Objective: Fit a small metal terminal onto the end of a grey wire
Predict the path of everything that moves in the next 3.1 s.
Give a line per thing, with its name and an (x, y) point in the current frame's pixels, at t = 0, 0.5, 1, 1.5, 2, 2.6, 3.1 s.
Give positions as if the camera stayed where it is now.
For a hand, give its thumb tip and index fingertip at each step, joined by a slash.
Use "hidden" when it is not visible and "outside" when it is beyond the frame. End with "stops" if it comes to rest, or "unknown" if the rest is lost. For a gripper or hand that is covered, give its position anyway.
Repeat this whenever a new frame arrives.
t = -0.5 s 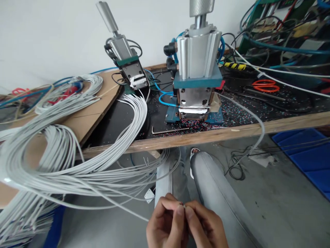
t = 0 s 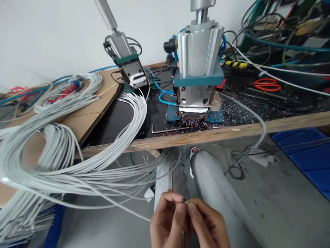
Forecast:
grey wire: hidden (124, 210) (122, 213) (118, 214) (118, 212) (121, 212) (126, 205)

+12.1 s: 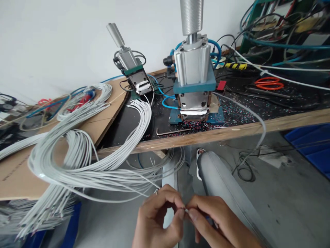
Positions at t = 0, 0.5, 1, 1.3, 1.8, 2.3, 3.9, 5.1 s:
grey wire: (146, 180) (151, 178) (156, 176) (160, 177) (156, 175) (156, 175) (155, 178) (156, 179)
small metal terminal: (186, 210) hidden hidden hidden (180, 193) (187, 193) (187, 198) (186, 198)
left hand: (182, 206)/(184, 212) (183, 214)/(191, 221) (186, 213)/(181, 211) (186, 216)/(180, 219) (181, 187)/(174, 200) (189, 192)/(185, 203) (183, 196)/(185, 209) (182, 196)/(184, 207)
right hand: (190, 209)/(190, 229) (189, 207)/(190, 227) (194, 210)/(192, 226) (185, 215)/(190, 233) (185, 194)/(181, 210) unknown

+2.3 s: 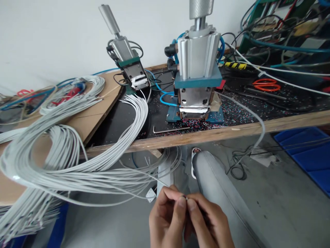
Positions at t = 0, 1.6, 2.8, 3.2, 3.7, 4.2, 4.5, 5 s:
grey wire: (152, 177) (151, 180) (152, 181) (145, 177) (146, 177) (148, 178) (149, 179) (152, 180)
small metal terminal: (186, 197) (185, 202) (184, 201) (183, 200) (182, 198) (182, 201) (183, 205) (186, 201)
left hand: (189, 196)/(184, 207) (182, 200)/(183, 214) (180, 199)/(182, 211) (178, 200)/(181, 204) (179, 201)/(183, 203) (180, 197)/(182, 205) (178, 199)/(178, 216) (198, 213)/(187, 224)

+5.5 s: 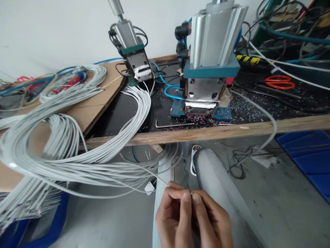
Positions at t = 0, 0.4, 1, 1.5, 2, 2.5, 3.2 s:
grey wire: (154, 174) (154, 175) (154, 175) (153, 175) (153, 175) (152, 175) (146, 175)
small metal terminal: (191, 194) (194, 194) (193, 193) (192, 193) (191, 193) (190, 194) (184, 203)
left hand: (188, 191)/(190, 204) (193, 192)/(194, 205) (191, 192)/(193, 203) (191, 190)/(188, 194) (189, 189)/(188, 202) (188, 192)/(189, 203) (181, 202)/(185, 213)
right hand: (194, 192)/(175, 201) (196, 194)/(178, 210) (195, 194)/(177, 202) (193, 194)/(181, 207) (193, 193)/(178, 205) (192, 192)/(182, 211) (188, 198)/(186, 222)

